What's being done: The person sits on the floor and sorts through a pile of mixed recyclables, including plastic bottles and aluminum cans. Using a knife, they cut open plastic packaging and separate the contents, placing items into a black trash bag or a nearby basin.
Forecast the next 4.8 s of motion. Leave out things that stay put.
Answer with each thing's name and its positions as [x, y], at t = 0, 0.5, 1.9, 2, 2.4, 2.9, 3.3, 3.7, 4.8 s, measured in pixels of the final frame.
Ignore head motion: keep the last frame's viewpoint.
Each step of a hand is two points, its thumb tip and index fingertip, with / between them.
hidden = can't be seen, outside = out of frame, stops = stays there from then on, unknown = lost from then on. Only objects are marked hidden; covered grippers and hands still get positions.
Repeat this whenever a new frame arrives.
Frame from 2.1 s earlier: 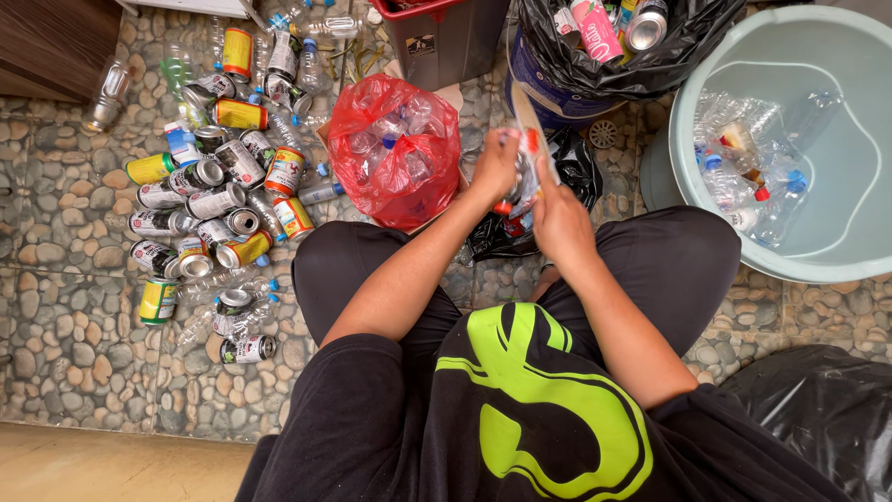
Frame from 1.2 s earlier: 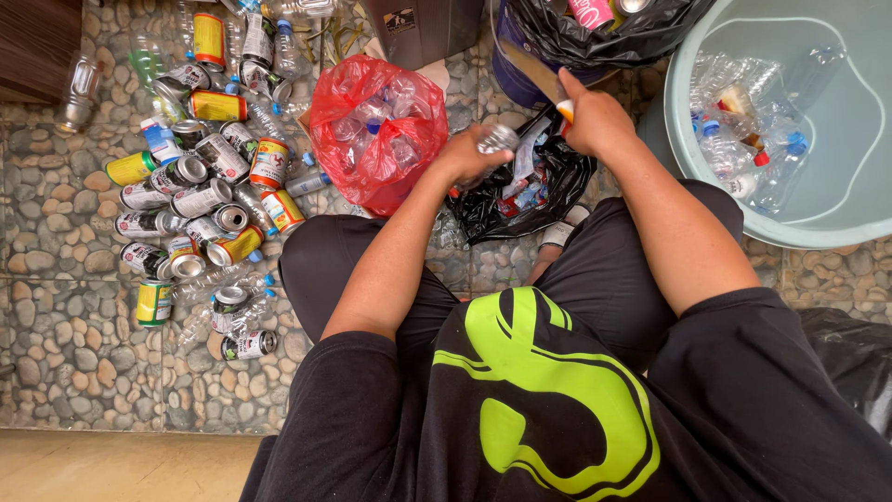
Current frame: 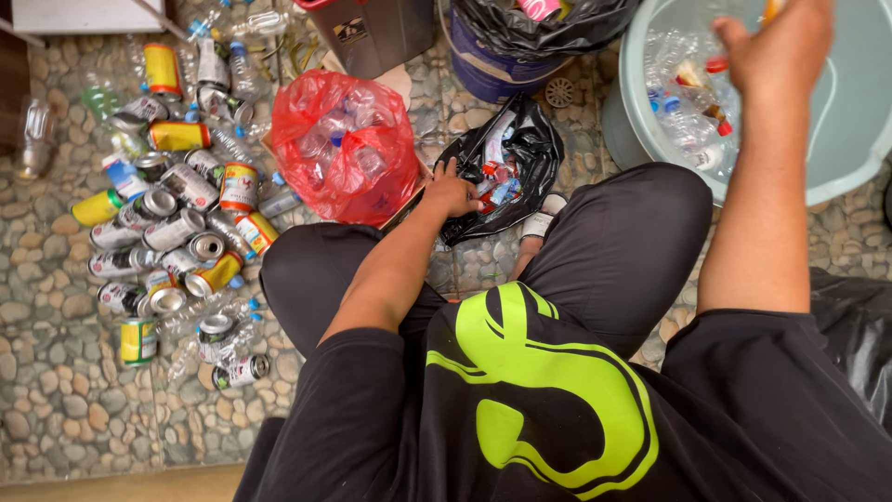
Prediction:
knife with orange and white handle: [771, 11] [490, 79] [503, 71] [531, 58] [703, 51] [512, 114] [430, 163] [435, 198] [444, 196]
clear plastic bottle with red cap: [719, 33] [708, 67] stops
small black plastic bag: [502, 167] [477, 172] [481, 161] stops
clear plastic cup: hidden hidden [447, 97] [477, 97] [639, 54] hidden hidden hidden hidden
left hand: [479, 209]/[476, 193] [432, 146]/[393, 121] [450, 79]/[448, 62] [491, 91]/[486, 59] [527, 56]/[519, 31] [323, 138]/[317, 136] [320, 155]/[314, 150] [327, 187]/[323, 155] [253, 72]/[292, 65]
right hand: [716, 24]/outside [509, 121]/[509, 53] [483, 98]/[478, 71] [505, 84]/[506, 56] [669, 36]/[679, 25] [506, 130]/[509, 103] [428, 189]/[434, 154] [431, 198]/[431, 168] [339, 104]/[350, 108]

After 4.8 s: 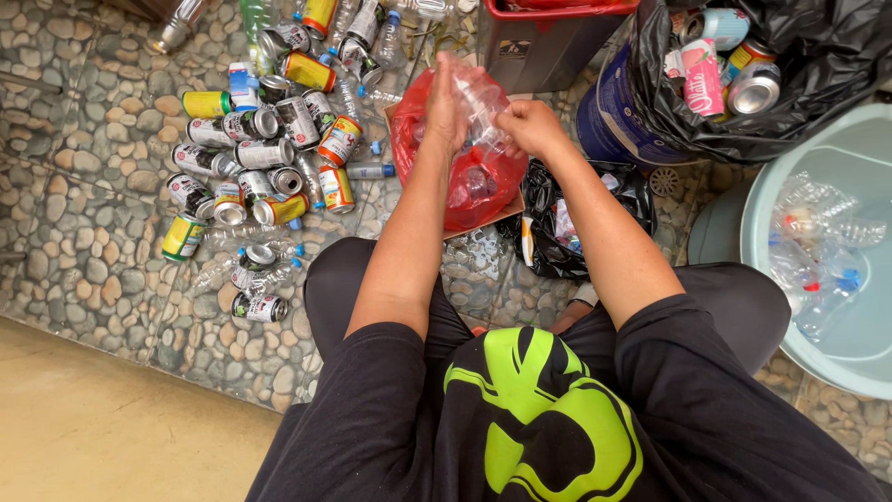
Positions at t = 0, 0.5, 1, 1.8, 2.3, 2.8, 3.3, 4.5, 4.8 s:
stacked clear plastic cups: [479, 109] [531, 109] [531, 105] [630, 150] outside [810, 196] stops
clear plastic cup: hidden hidden hidden hidden hidden hidden hidden [680, 142] outside
left hand: [437, 55]/[466, 61] [524, 55]/[542, 59] [499, 55]/[527, 70] [625, 113]/[633, 124] [672, 93]/[671, 90] [427, 147]/[425, 145] [417, 117]/[417, 90] [472, 130]/[465, 95] [459, 110]/[453, 102]
right hand: [494, 116]/[499, 123] [539, 113]/[544, 109] [581, 105]/[570, 90] [644, 155]/[651, 127] outside [561, 170]/[561, 125] [504, 196]/[489, 163] [686, 130]/[680, 126] [888, 190]/outside

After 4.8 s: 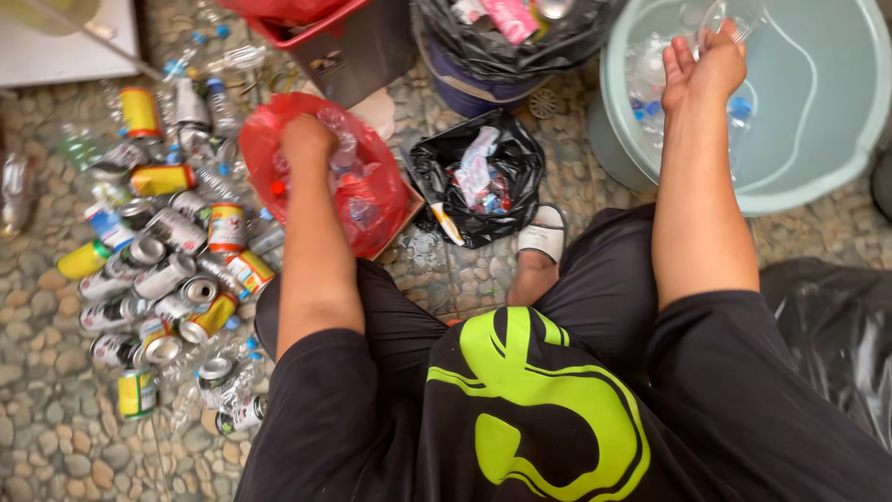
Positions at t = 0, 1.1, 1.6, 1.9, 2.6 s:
knife with orange and white handle: [440, 215] [430, 188] [431, 161] [410, 98] [368, 46]
clear plastic cup: [725, 22] [628, 62] stops
clear bottle with blue label: hidden [342, 80] [359, 93] [379, 75] [357, 83]
left hand: [322, 136]/[314, 132] [317, 111]/[332, 110] [375, 130]/[361, 100] [403, 115]/[373, 84] [363, 64]/[375, 73]
right hand: [713, 36]/[729, 20] [438, 206]/[444, 190] [435, 178]/[437, 174] [411, 125]/[411, 126] [409, 93]/[409, 74]

